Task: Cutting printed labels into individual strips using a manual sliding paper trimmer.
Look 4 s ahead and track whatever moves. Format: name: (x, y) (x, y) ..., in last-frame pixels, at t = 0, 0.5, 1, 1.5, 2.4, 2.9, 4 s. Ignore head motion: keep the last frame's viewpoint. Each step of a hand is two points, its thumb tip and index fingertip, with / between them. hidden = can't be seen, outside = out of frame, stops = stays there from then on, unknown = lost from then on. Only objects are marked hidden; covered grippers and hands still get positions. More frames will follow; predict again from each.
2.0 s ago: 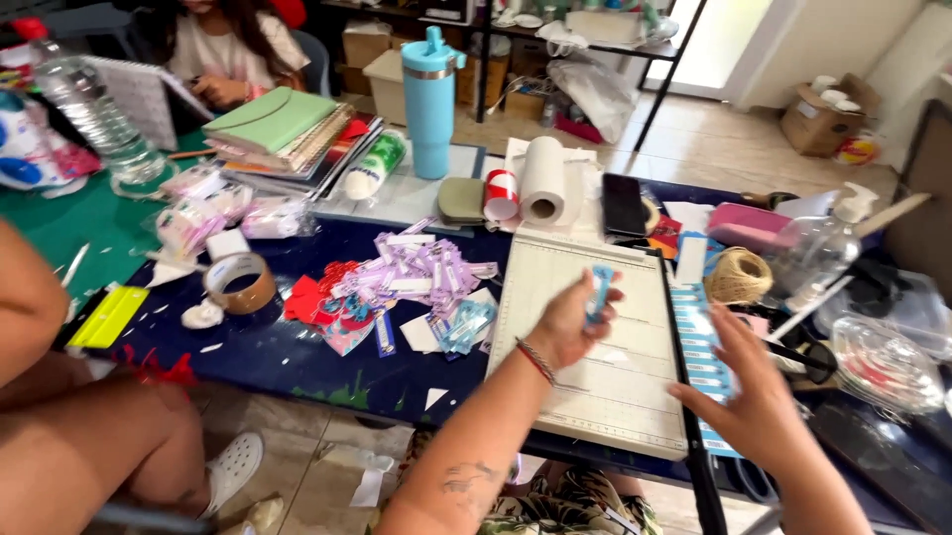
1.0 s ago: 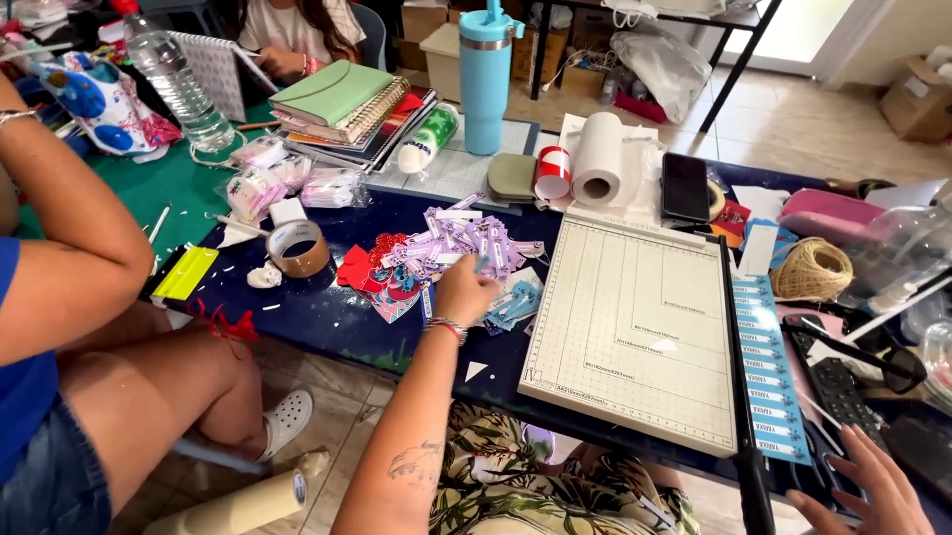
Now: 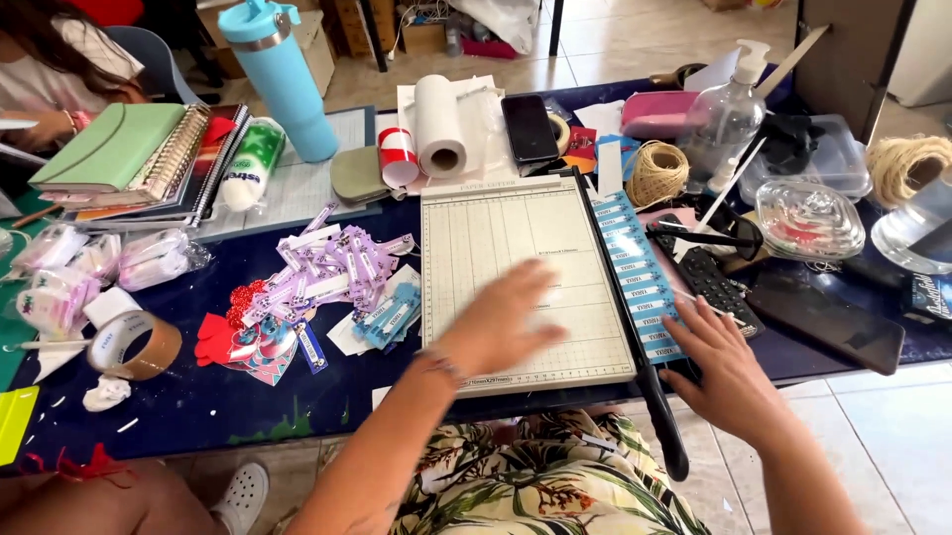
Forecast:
blue printed label sheet: (638, 278) (671, 264) (823, 300) (513, 309) (496, 282) (474, 281) (475, 282)
black paper trimmer blade arm: (631, 330) (631, 330) (631, 330) (631, 330) (628, 303) (615, 305) (616, 302)
left hand: (568, 332)/(560, 274) (533, 421)/(522, 352) (463, 363)/(450, 323) (551, 351)/(534, 316) (576, 298)/(576, 271) stops
right hand: (664, 375)/(662, 314) (714, 358)/(688, 313) (864, 310)/(865, 313) (648, 289)/(628, 263) (655, 406)/(665, 348) (650, 405)/(657, 362) (648, 411)/(656, 359)

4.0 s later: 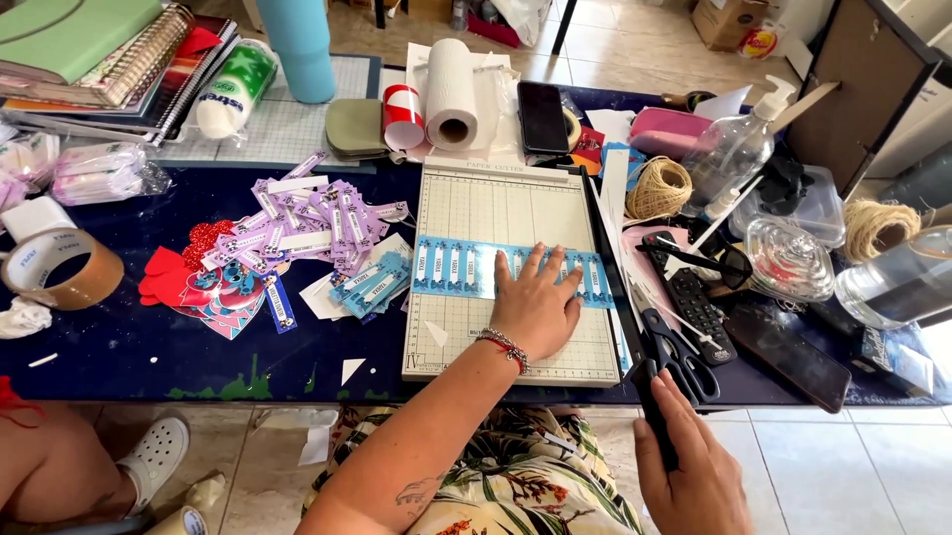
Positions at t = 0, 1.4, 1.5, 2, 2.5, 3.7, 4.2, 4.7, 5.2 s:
left hand: (581, 298)/(580, 272) (592, 314)/(601, 300) (592, 313)/(598, 295) (587, 309)/(585, 287) (589, 308)/(587, 285) (578, 303)/(576, 277) stops
right hand: (641, 428)/(655, 377) (629, 443)/(639, 395) (641, 435)/(650, 389) (660, 418)/(662, 374) (652, 423)/(654, 378) (657, 418)/(661, 374) (654, 422)/(656, 378) (653, 426)/(654, 382) (638, 440)/(641, 396)

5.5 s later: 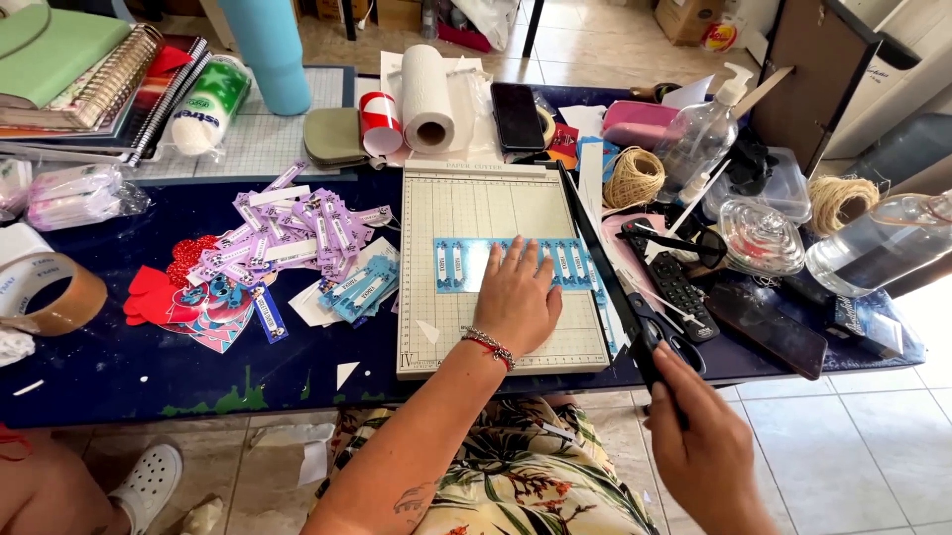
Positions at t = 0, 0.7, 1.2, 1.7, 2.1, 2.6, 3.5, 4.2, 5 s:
blue printed label sheet: (515, 265) (522, 263) (522, 263) (521, 264) (521, 261) (532, 262) (530, 261) (529, 260) (537, 259)
right hand: (659, 394)/(656, 355) (648, 395)/(642, 360) (644, 398)/(640, 360) (643, 396)/(639, 361) (642, 405)/(646, 368) (655, 388)/(650, 356) (646, 397)/(642, 362) (632, 420)/(634, 380) (651, 393)/(648, 359)

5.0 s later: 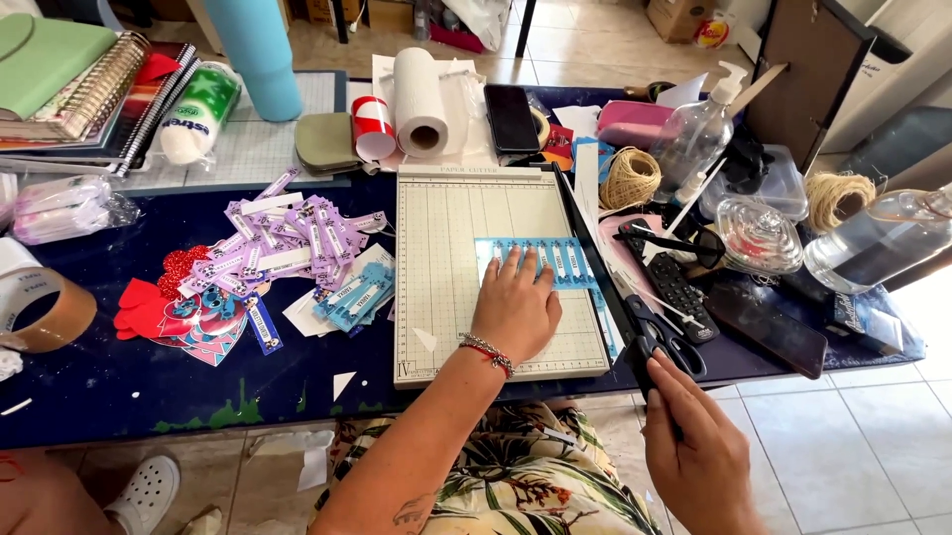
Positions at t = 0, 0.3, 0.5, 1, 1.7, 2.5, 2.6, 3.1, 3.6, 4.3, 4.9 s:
left hand: (558, 293)/(550, 268) (559, 292)/(550, 267) (559, 294)/(551, 268) (559, 293)/(550, 267) (558, 291)/(545, 262) (561, 291)/(564, 272) (576, 298)/(573, 277) (601, 319)/(601, 309) (560, 284)/(558, 267) stops

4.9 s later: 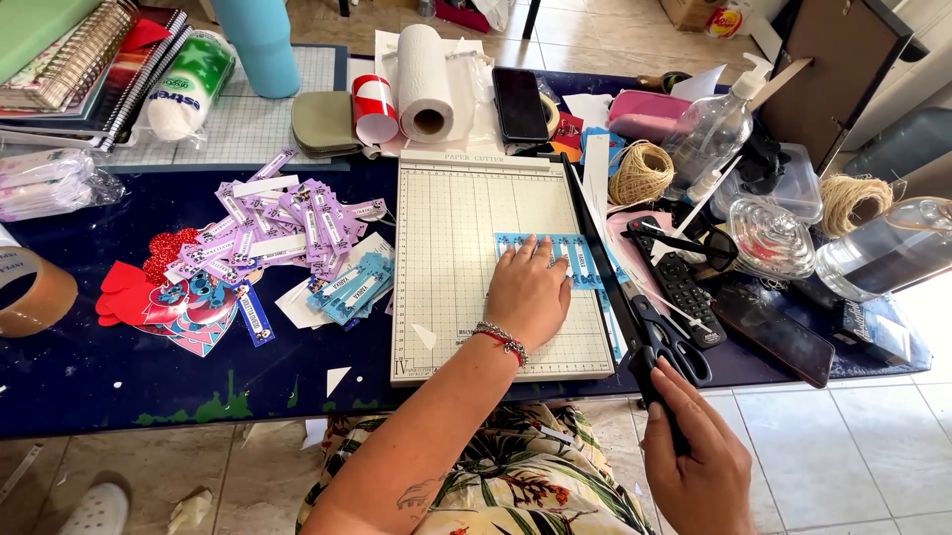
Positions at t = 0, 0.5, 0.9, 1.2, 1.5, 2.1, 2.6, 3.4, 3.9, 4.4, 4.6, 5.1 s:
left hand: (571, 280)/(565, 260) (570, 280)/(566, 261) (570, 281)/(567, 258) (552, 278)/(553, 260) (562, 277)/(561, 262) (564, 277)/(561, 261) (565, 280)/(561, 261) (565, 277)/(563, 260) (557, 274)/(553, 252) (566, 274)/(560, 253) stops
right hand: (655, 410)/(654, 375) (655, 409)/(655, 374) (657, 421)/(662, 384) (670, 407)/(670, 375) (664, 406)/(661, 375) (659, 406)/(656, 375) (656, 410)/(654, 378) (641, 428)/(636, 394) (670, 404)/(666, 375) (663, 401)/(658, 376) (657, 404)/(655, 378) (655, 404)/(652, 378)

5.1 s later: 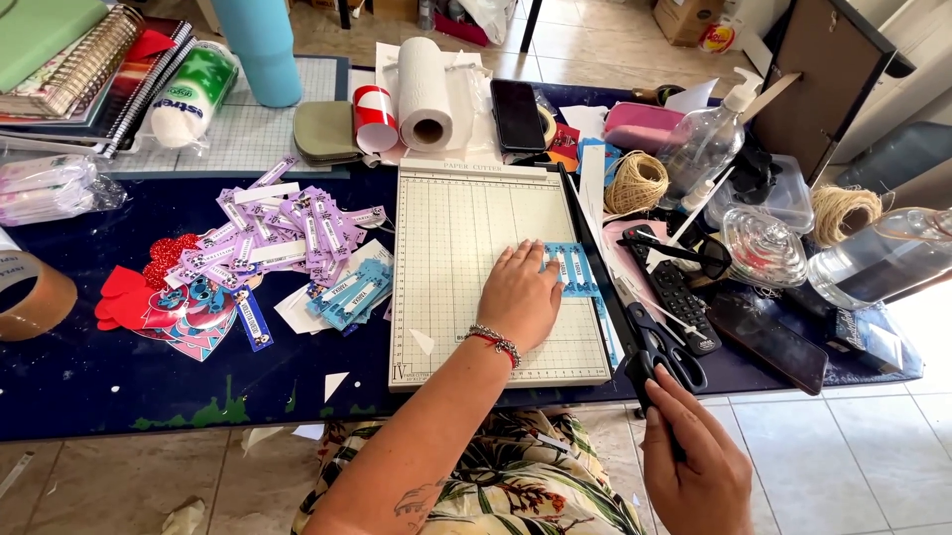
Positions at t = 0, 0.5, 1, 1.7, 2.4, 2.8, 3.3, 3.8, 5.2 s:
left hand: (563, 284)/(558, 262) (564, 284)/(558, 263) (563, 284)/(558, 263) (556, 283)/(555, 260) (570, 289)/(563, 266) (574, 291)/(563, 263) (590, 307)/(597, 286) (597, 308)/(599, 286) (570, 285)/(570, 268)
right hand: (652, 413)/(649, 387) (651, 410)/(648, 386) (650, 412)/(647, 387) (656, 414)/(654, 386) (659, 405)/(654, 382) (647, 411)/(654, 377) (673, 411)/(664, 365) (634, 330)/(641, 292) (647, 421)/(649, 363)

